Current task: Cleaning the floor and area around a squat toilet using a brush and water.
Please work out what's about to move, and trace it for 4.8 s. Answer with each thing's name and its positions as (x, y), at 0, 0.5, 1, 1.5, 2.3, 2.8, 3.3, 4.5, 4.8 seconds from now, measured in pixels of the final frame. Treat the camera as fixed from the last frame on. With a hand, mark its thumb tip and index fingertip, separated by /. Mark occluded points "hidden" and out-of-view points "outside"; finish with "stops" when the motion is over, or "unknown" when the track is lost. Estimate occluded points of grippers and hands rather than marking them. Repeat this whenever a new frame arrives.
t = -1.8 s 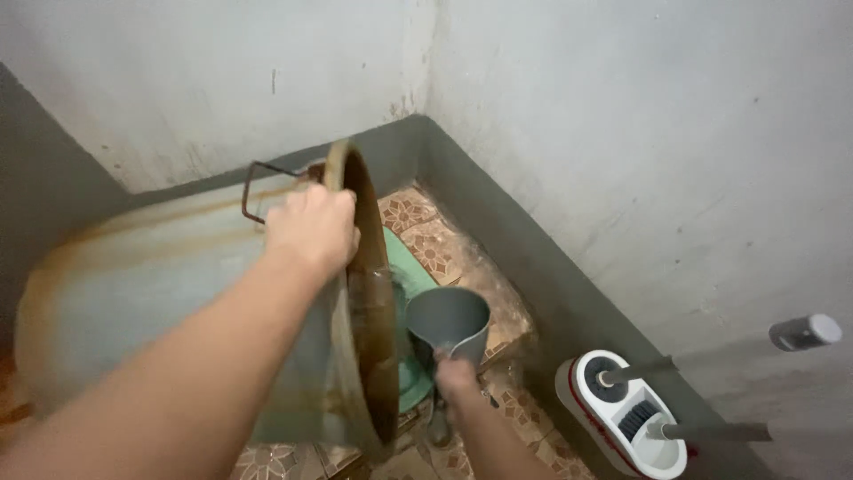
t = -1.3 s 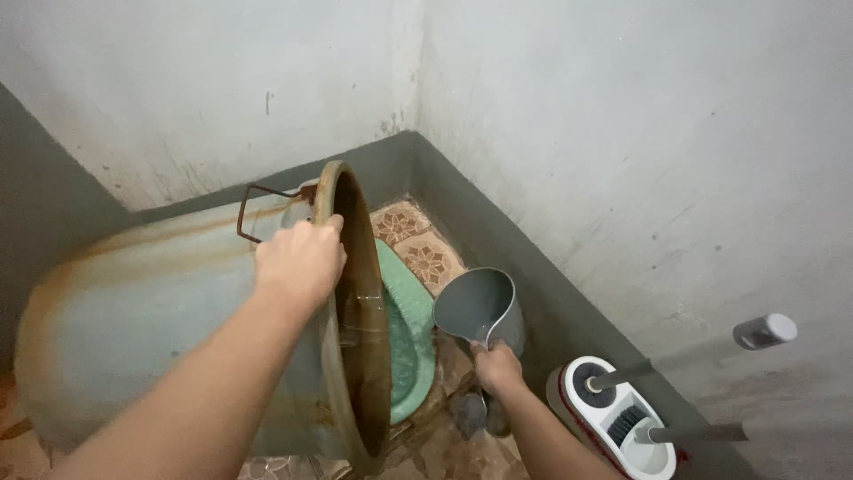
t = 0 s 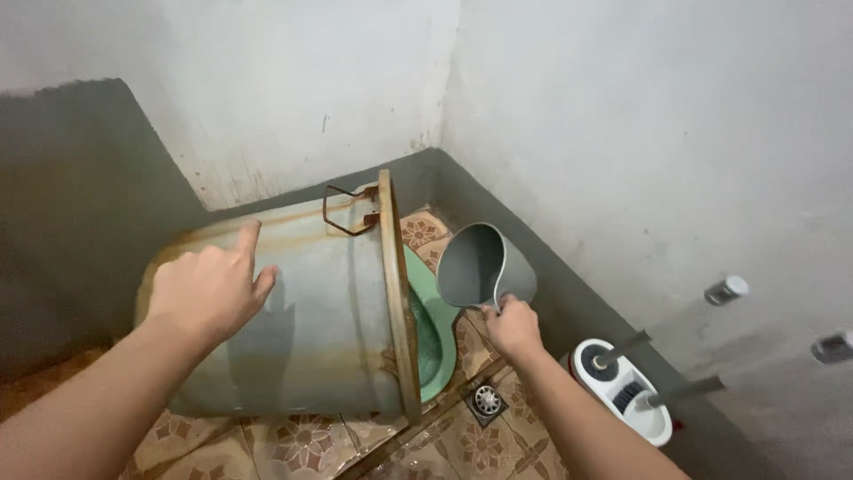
large rust-stained plastic bucket: (287, 307) (287, 307) (283, 304) (275, 317) (299, 329) (263, 370) (146, 424) (354, 311) (359, 311)
gray plastic water dipper: (485, 269) (502, 283) (521, 290) (533, 290) (518, 299) (448, 271) (426, 284) (502, 263) (477, 272)
left hand: (272, 272)/(249, 224) (221, 278)/(207, 221) (352, 270)/(329, 239) (388, 300)/(359, 269) (226, 255)/(174, 257) (149, 291)/(116, 336) outside (293, 272)/(265, 304) (244, 326)/(229, 348)
right hand: (485, 308)/(502, 307) (502, 335)/(522, 334) (529, 340)/(547, 335) (556, 335)/(567, 328) (541, 341)/(553, 337) (474, 312)/(486, 303) (446, 326)/(459, 315) (494, 333)/(534, 307) (488, 345)/(510, 319)

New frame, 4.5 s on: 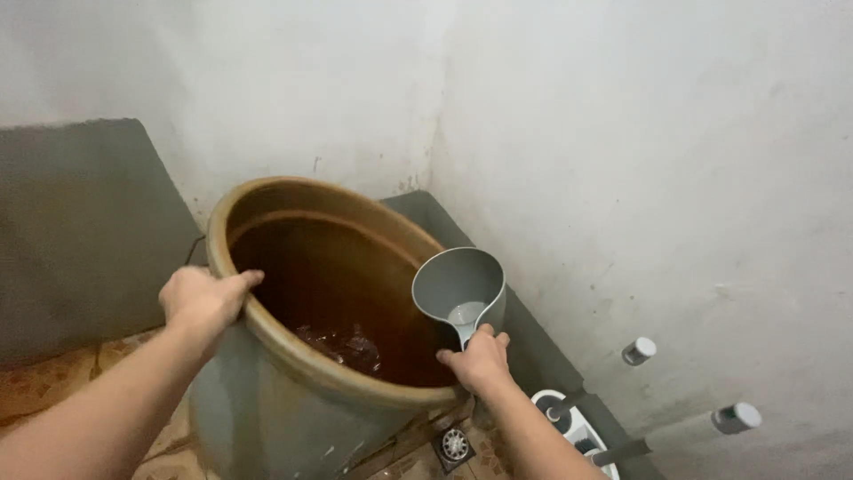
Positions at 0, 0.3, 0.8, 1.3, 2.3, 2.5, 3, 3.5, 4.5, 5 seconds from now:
large rust-stained plastic bucket: (320, 327) (330, 326) (279, 332) (370, 282) (404, 315) (402, 318) (401, 317) (329, 246) stops
gray plastic water dipper: (458, 292) (434, 301) (407, 301) (494, 249) (512, 316) (505, 326) (442, 384) (399, 400) stops
left hand: (258, 279)/(231, 305) (213, 327)/(198, 346) (138, 415)/(112, 443) (259, 315)/(254, 344) (298, 361)/(289, 387) (296, 371)/(287, 393) (305, 357)/(260, 337) (243, 347)/(198, 325) outside outside
right hand: (441, 355)/(484, 335) (436, 367)/(461, 345) (426, 352)/(433, 328) (510, 303)/(508, 287) (529, 366)/(536, 350) (528, 370)/(535, 357) (478, 352)/(480, 349) (433, 348)/(440, 332) outside outside

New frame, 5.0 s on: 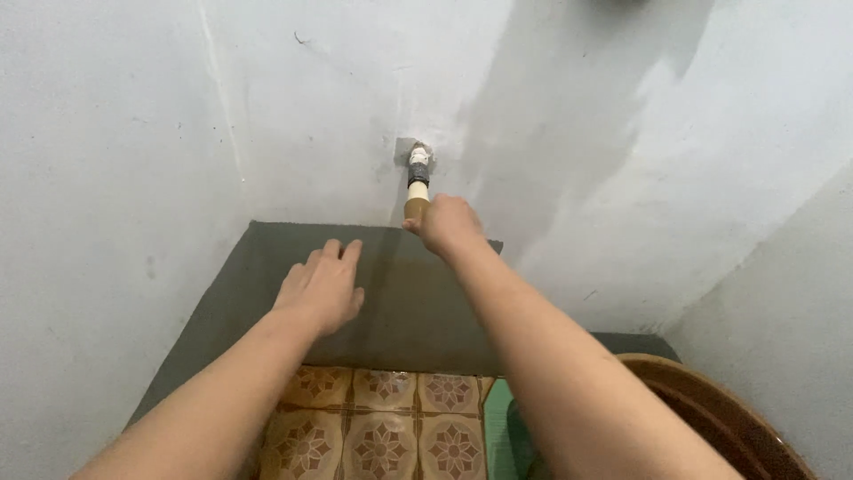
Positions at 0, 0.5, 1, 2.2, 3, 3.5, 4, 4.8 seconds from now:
cream and brown faucet handle: (418, 213) (420, 215) (421, 218) (397, 230) stops
left hand: (357, 293)/(348, 241) (350, 283)/(358, 223) (327, 297)/(330, 237) (521, 326)/(528, 266) unknown
right hand: (402, 225)/(434, 229) (404, 228)/(434, 217) (407, 232)/(439, 227) (745, 422)/(733, 418) unknown

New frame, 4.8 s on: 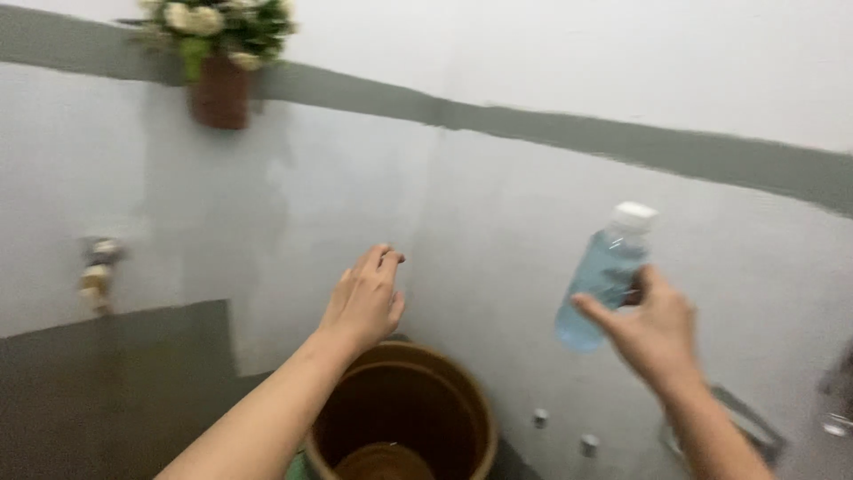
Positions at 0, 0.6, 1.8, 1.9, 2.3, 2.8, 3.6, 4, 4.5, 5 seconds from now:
clear bottle of blue liquid with white cap: (604, 279) (269, 392) (217, 387) (236, 375) (261, 382) (220, 439) (302, 432) (318, 407) (440, 351) outside
left hand: (396, 295)/(399, 259) (72, 428)/(51, 396) outside outside outside outside outside outside (298, 331)/(285, 311) (608, 282)/(598, 257)
right hand: (581, 305)/(618, 285) (282, 413)/(290, 373) (256, 389)/(255, 386) (278, 377)/(276, 375) (306, 382)/(309, 373) (274, 424)/(267, 418) (343, 411)/(330, 407) (368, 392)/(360, 386) (439, 353)/(452, 332) outside

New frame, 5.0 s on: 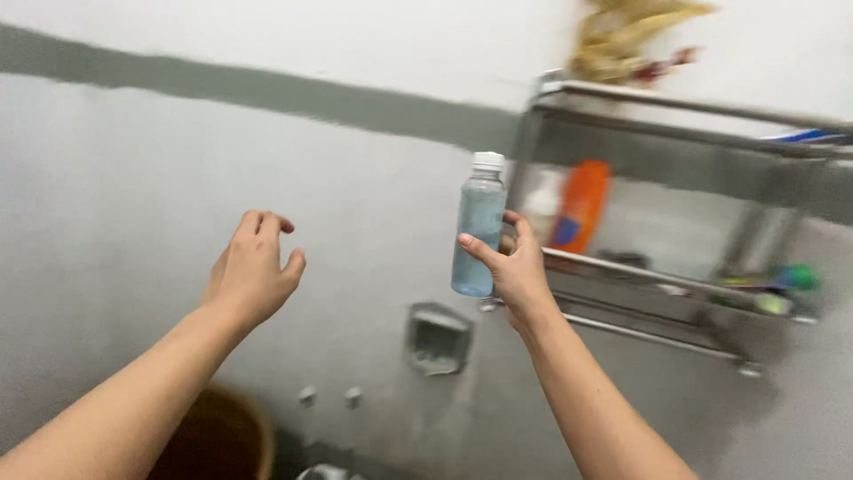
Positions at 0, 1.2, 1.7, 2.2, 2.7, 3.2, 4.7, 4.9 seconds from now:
gray plastic water dipper: outside outside outside outside outside outside (117, 475) (85, 441)
clear bottle of blue liquid with white cap: (478, 227) (665, 239) (481, 348) (481, 348) hidden hidden hidden hidden
left hand: (297, 254)/(285, 231) (404, 282)/(393, 263) (296, 371)/(289, 344) (222, 389)/(218, 354) (82, 418)/(75, 378) outside outside outside
right hand: (462, 240)/(492, 214) (644, 234)/(697, 213) (400, 321)/(404, 291) (308, 370)/(308, 355) (268, 396)/(271, 386) (183, 463)/(184, 462) outside (151, 467)/(148, 458)

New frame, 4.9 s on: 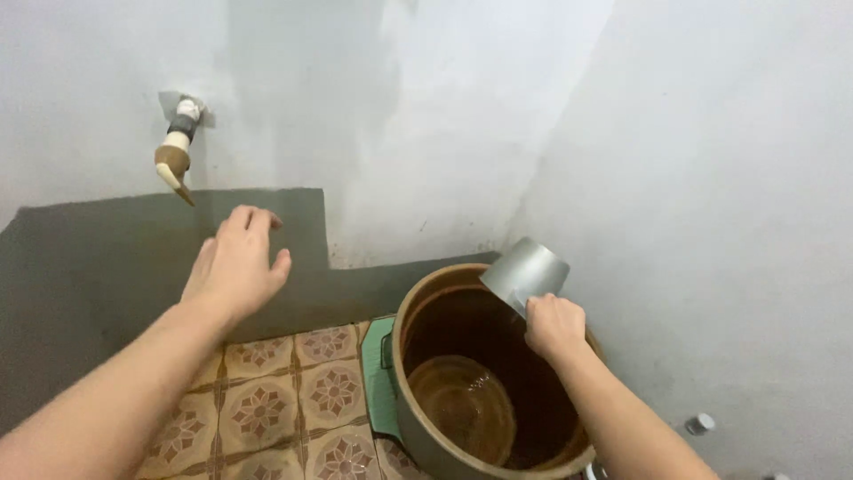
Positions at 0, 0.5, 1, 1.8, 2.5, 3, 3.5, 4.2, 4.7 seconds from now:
gray plastic water dipper: (525, 276) (494, 184) (247, 245) (148, 214) (175, 235) (186, 239) (179, 243) stops
cream and brown faucet handle: (173, 176) (172, 173) (170, 171) (187, 176) (207, 189) (198, 189) stops
left hand: (280, 251)/(266, 221) (184, 182)/(176, 146) (159, 183)/(162, 155) (195, 197)/(193, 196) (198, 195)/(183, 180) (191, 199)/(165, 182) (186, 199)/(154, 182) (183, 194)/(155, 173) (189, 194)/(167, 172)
right hand: (538, 324)/(538, 314) (468, 249)/(484, 248) (284, 270)/(277, 282) (191, 247)/(207, 273) (192, 260)/(208, 286) (197, 257)/(217, 280) (196, 259)/(218, 276) (199, 254)/(196, 264) (188, 264)/(183, 272)

